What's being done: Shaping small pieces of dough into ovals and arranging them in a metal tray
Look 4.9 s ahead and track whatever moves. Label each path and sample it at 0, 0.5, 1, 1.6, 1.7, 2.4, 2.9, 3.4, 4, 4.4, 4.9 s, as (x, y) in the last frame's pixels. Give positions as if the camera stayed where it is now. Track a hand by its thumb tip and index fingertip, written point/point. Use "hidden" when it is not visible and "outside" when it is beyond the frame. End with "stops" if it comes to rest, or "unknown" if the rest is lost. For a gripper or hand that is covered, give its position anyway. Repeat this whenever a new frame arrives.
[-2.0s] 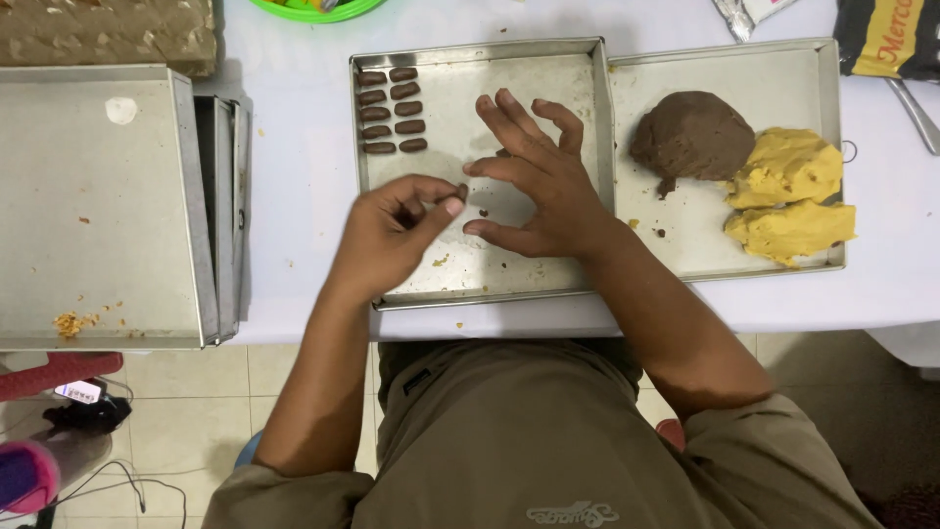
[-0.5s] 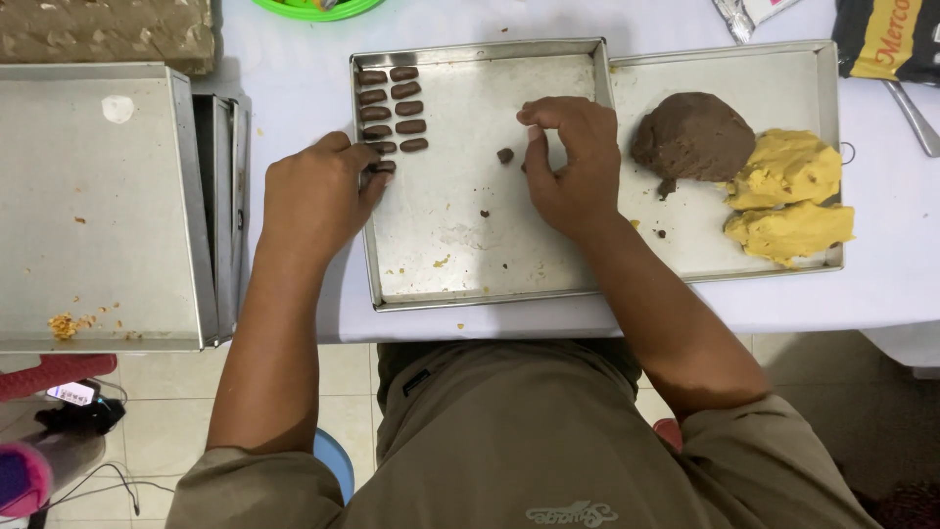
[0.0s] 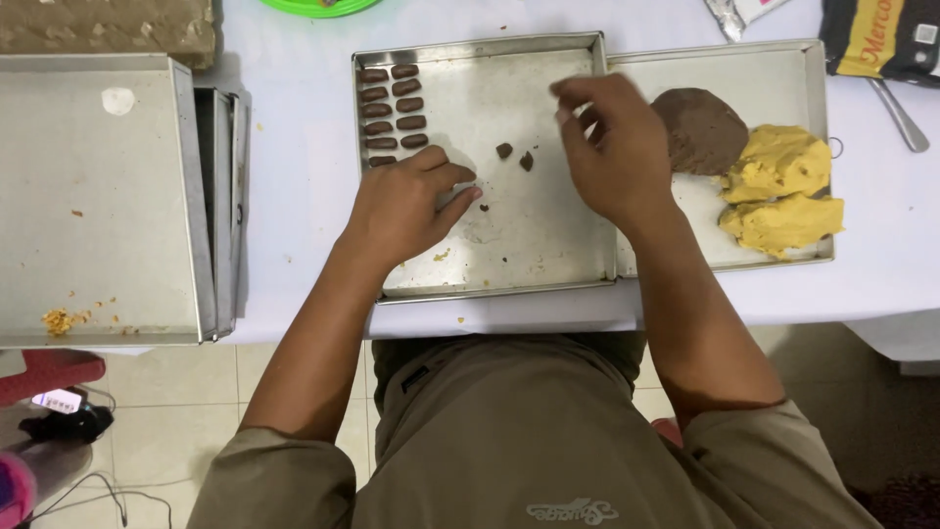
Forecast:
small brown dough oval: (504, 150) (508, 156) (504, 138) hidden hidden hidden hidden hidden (447, 159) hidden hidden
left hand: (474, 190)/(468, 182) (498, 167)/(506, 153) (504, 143)/(493, 107) (394, 77)/(481, 61) (382, 80)/(477, 54) (340, 90)/(443, 29) (340, 88)/(443, 25) (346, 88)/(445, 27) (360, 89)/(461, 47) (378, 84)/(477, 52) (357, 82)/(451, 43)
right hand: (565, 111)/(555, 91) (532, 166)/(529, 150) (504, 155)/(502, 126) (454, 170)/(445, 116) (450, 203)/(429, 138) (452, 236)/(422, 176) (456, 232)/(428, 161) (452, 212)/(436, 140) (467, 182)/(460, 159) (461, 166)/(459, 153) (452, 193)/(426, 149)

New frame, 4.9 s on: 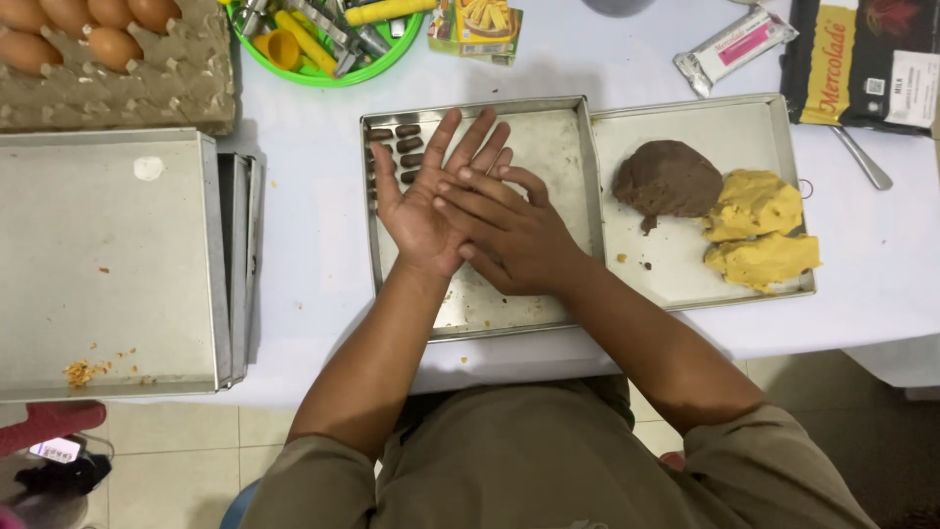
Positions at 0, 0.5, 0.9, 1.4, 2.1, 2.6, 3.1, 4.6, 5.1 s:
small brown dough oval: hidden hidden hidden hidden (474, 206) (478, 212) (459, 203) (485, 200) (467, 230)
left hand: (374, 148)/(458, 113) (373, 147)/(456, 110) (366, 150)/(460, 104) (367, 149)/(463, 102) (430, 135)/(514, 131) (431, 137)/(512, 133) (375, 137)/(471, 105) (450, 230)/(442, 205) (465, 236)/(460, 224)
right hand: (461, 243)/(437, 204) (458, 252)/(436, 199) (466, 238)/(451, 178) (458, 270)/(435, 206) (475, 216)/(464, 179) (475, 217)/(473, 199) (474, 239)/(460, 172) (484, 209)/(488, 197) (468, 234)/(473, 225)

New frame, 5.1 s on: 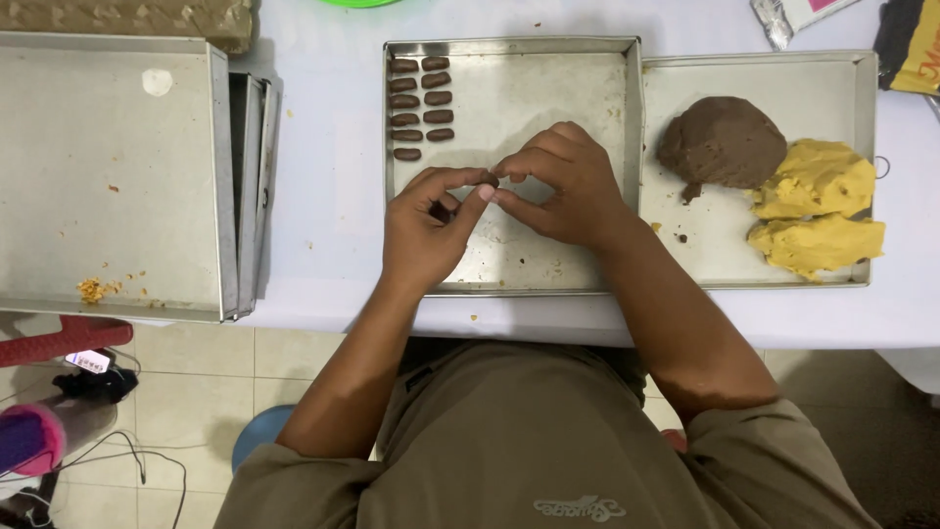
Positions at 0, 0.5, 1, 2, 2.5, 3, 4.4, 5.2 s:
small brown dough oval: (489, 181) (442, 151) (446, 151) (434, 156) stops
left hand: (487, 187)/(483, 174) (439, 159)/(434, 149) (438, 159)/(436, 148) (366, 132)/(379, 124) (359, 143)/(375, 157) (364, 149)/(384, 155) stops
right hand: (490, 185)/(496, 176) (512, 160)/(513, 138) (525, 150)/(519, 139) (749, 172)/(751, 171) (661, 193)/(686, 185) (682, 193)/(694, 183) (644, 153)/(662, 130) (683, 134)/(665, 112)

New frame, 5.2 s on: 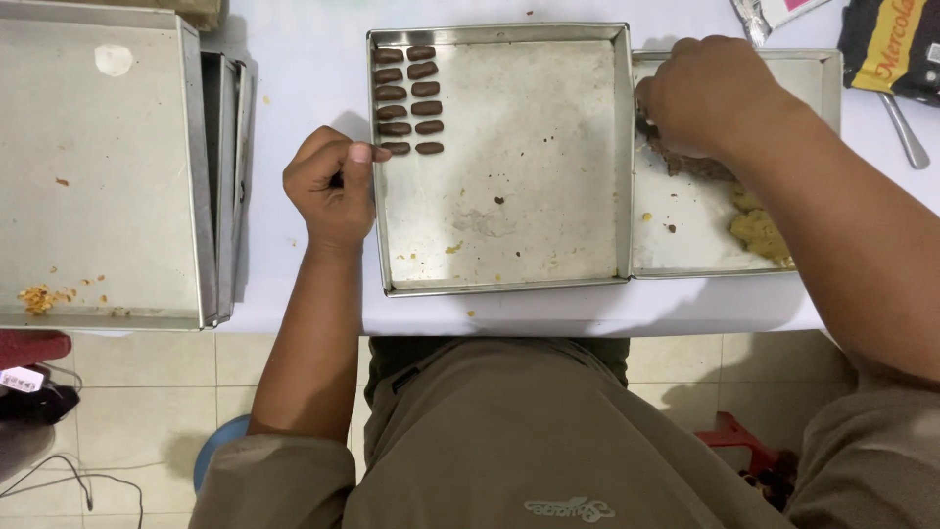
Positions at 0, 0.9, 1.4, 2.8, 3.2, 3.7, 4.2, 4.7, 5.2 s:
larger brown dough piece: hidden (506, 189) (489, 190) (485, 245) (695, 199) (681, 219) (653, 157) (659, 152) (521, 165)
left hand: (360, 145)/(385, 155) (351, 134)/(382, 143) (360, 140)/(388, 150) (394, 141)/(407, 161) (379, 136)/(391, 174) (366, 132)/(385, 165) (366, 135)/(378, 178) (361, 132)/(386, 157) (437, 96)/(533, 76)
right hand: (678, 129)/(659, 107) (532, 194)/(497, 173) (503, 214)/(485, 201) (488, 247)/(479, 241) (691, 209)/(699, 192) (682, 223)/(685, 213) (657, 155)/(656, 146) (663, 149)/(668, 137) (528, 177)/(545, 141)

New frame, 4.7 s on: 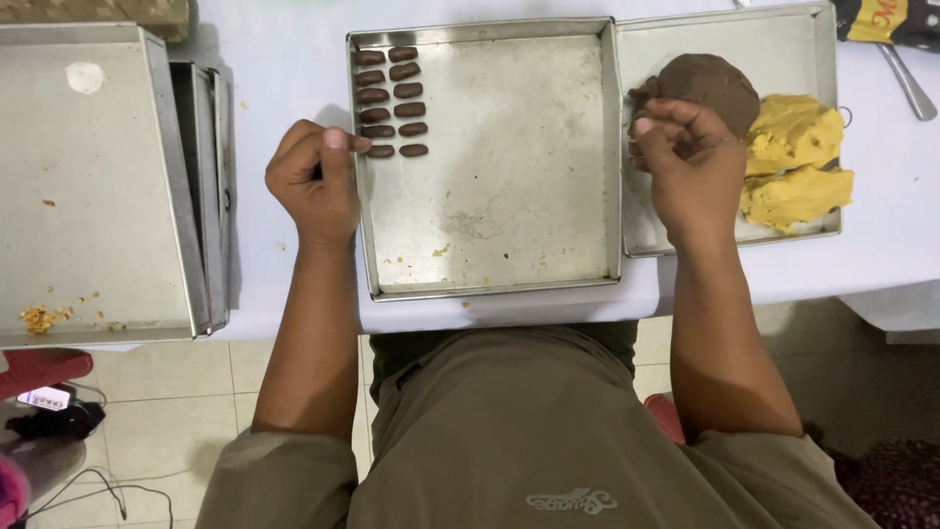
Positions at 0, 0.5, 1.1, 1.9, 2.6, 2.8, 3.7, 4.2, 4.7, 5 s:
larger brown dough piece: (640, 126) (491, 150) (477, 183) hidden hidden hidden (482, 167) (488, 178) (490, 166) (485, 162)
left hand: (332, 131)/(363, 155) (400, 88)/(497, 59) (413, 94)/(510, 90) (342, 107)/(464, 41) (351, 115)/(469, 45) (355, 111)/(471, 37) (402, 90)/(515, 63) (412, 94)/(528, 75) (409, 93)/(510, 68) (385, 103)/(489, 65)
right hand: (644, 123)/(648, 110) (499, 162)/(512, 123) (481, 191)/(459, 141) (484, 238)/(459, 149) (476, 284)/(437, 228) (481, 227)/(469, 144) (493, 184)/(483, 128) (485, 189)/(480, 161) (484, 176)/(486, 141) (484, 193)/(465, 187)

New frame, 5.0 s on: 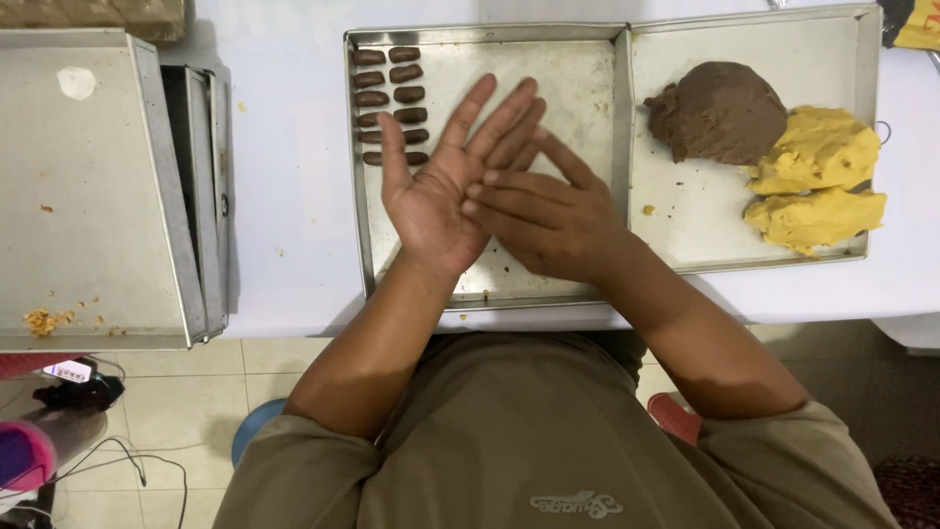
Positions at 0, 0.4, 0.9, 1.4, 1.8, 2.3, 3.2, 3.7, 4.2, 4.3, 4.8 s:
larger brown dough piece: (483, 185) (478, 180) (470, 173) (444, 213) (446, 199) hidden hidden (484, 199) (493, 198) (508, 183) (531, 168)
left hand: (380, 119)/(492, 77) (355, 120)/(470, 62) (351, 123)/(469, 61) (325, 127)/(440, 47) (332, 128)/(445, 49) (343, 124)/(458, 52) (352, 123)/(468, 58) (398, 109)/(525, 81) (425, 108)/(533, 91) (457, 119)/(545, 123) (517, 155)/(554, 171)
right hand: (482, 216)/(462, 210) (482, 225)/(466, 158) (484, 218)/(475, 147) (481, 282)/(444, 242) (472, 273)/(442, 219) (469, 261)/(443, 195) (471, 262)/(446, 195) (483, 219)/(473, 166) (487, 214)/(490, 170) (496, 202)/(502, 149) (523, 193)/(531, 135)

